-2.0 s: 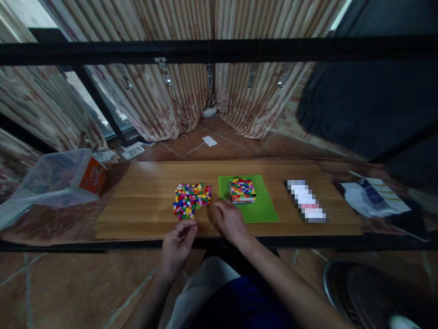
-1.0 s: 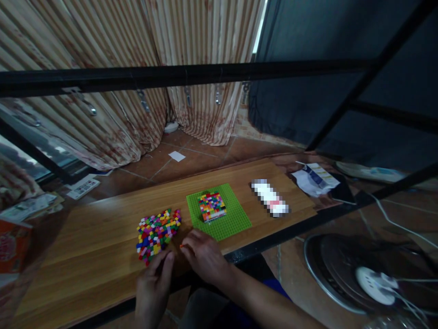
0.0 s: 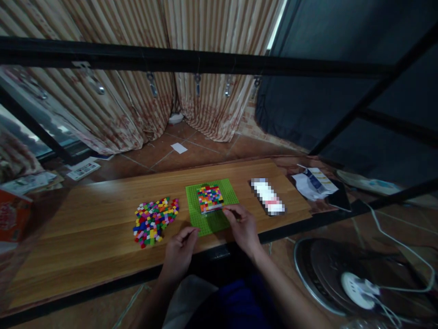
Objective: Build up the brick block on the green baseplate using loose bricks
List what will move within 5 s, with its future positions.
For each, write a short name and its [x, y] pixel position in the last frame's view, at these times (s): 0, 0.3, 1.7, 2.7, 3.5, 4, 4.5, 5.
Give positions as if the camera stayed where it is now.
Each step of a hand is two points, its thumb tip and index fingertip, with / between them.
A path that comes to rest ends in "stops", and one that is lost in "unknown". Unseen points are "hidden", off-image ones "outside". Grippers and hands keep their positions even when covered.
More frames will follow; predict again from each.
left hand: [199, 232]/[200, 235] [198, 236]/[201, 235] [199, 237]/[202, 236] [199, 238]/[203, 237] [175, 215]/[177, 213] [176, 214]/[177, 213] [177, 214]/[179, 212] [179, 212]/[179, 211]
right hand: [224, 212]/[221, 211] [225, 203]/[223, 203] [224, 205]/[222, 206] [223, 203]/[223, 204] [239, 210]/[237, 210] stops

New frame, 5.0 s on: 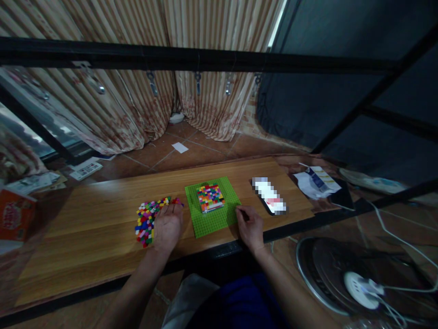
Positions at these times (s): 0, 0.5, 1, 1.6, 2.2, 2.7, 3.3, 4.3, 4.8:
left hand: [180, 211]/[180, 210] [212, 226]/[217, 229] [212, 208]/[219, 208] [220, 203]/[223, 191] [223, 205]/[224, 206] [222, 206]/[225, 204] [214, 208]/[218, 201] [187, 207]/[189, 208] [215, 208]/[218, 204]

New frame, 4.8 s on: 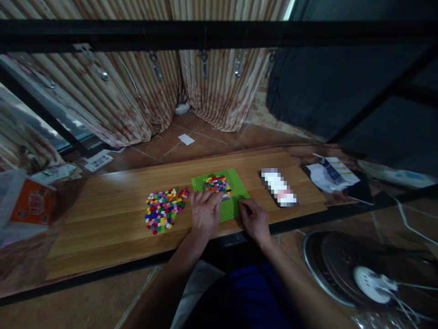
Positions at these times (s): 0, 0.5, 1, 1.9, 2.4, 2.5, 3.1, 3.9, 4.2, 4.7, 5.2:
left hand: [221, 198]/[225, 195] [226, 195]/[228, 195] [227, 195]/[228, 196] [228, 197]/[229, 197] [184, 195]/[183, 188] [183, 192]/[184, 187] [195, 192]/[197, 193] [224, 193]/[226, 195] [224, 195]/[226, 195] [222, 199]/[226, 196] [223, 199]/[227, 197]

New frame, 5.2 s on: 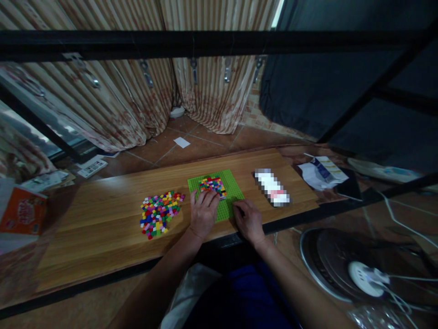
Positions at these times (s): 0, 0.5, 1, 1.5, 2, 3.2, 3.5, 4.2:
left hand: [218, 201]/[222, 198] [219, 202]/[221, 197] [217, 202]/[220, 199] [217, 202]/[221, 199] [218, 202]/[220, 199] [217, 206]/[221, 199] [198, 207]/[201, 199] [146, 216]/[152, 213]
right hand: [236, 208]/[231, 206] [236, 207]/[232, 206] [231, 191]/[227, 189] [225, 193]/[222, 189] [226, 193]/[223, 191] [221, 196]/[224, 194] [225, 198]/[225, 195] [226, 199]/[225, 196]

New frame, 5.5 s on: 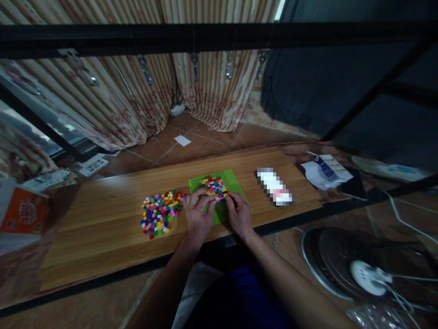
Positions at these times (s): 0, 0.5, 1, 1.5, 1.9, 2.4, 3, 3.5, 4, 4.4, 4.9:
left hand: [215, 200]/[215, 201] [219, 198]/[219, 198] [218, 198]/[218, 198] [217, 199]/[217, 196] [217, 199]/[217, 196] [217, 199]/[217, 195] [178, 212]/[179, 206] [181, 209]/[183, 207] [203, 207]/[208, 206] [211, 201]/[216, 195] [214, 201]/[217, 191]
right hand: [229, 198]/[225, 194] [229, 197]/[225, 194] [227, 198]/[225, 194] [219, 196]/[225, 187] [221, 196]/[224, 188] [221, 196]/[222, 188] [227, 198]/[225, 193] stops

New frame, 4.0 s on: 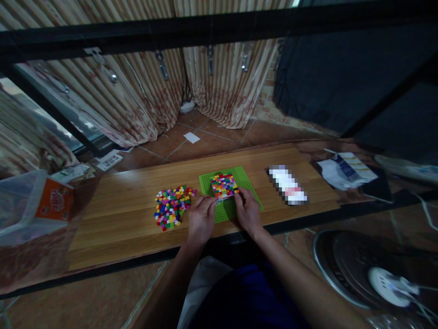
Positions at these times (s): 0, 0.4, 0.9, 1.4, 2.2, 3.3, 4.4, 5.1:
left hand: [214, 203]/[219, 201] [222, 197]/[227, 191] [224, 197]/[227, 187] [224, 195]/[228, 190] [225, 197]/[226, 186] [226, 196]/[227, 185] [192, 197]/[192, 192] [210, 200]/[212, 198]
right hand: [237, 194]/[235, 189] [236, 195]/[234, 189] [236, 196]/[234, 189] [236, 196]/[235, 189] [229, 192]/[233, 185] [228, 192]/[231, 185] [227, 190]/[232, 187] [239, 192]/[236, 189]

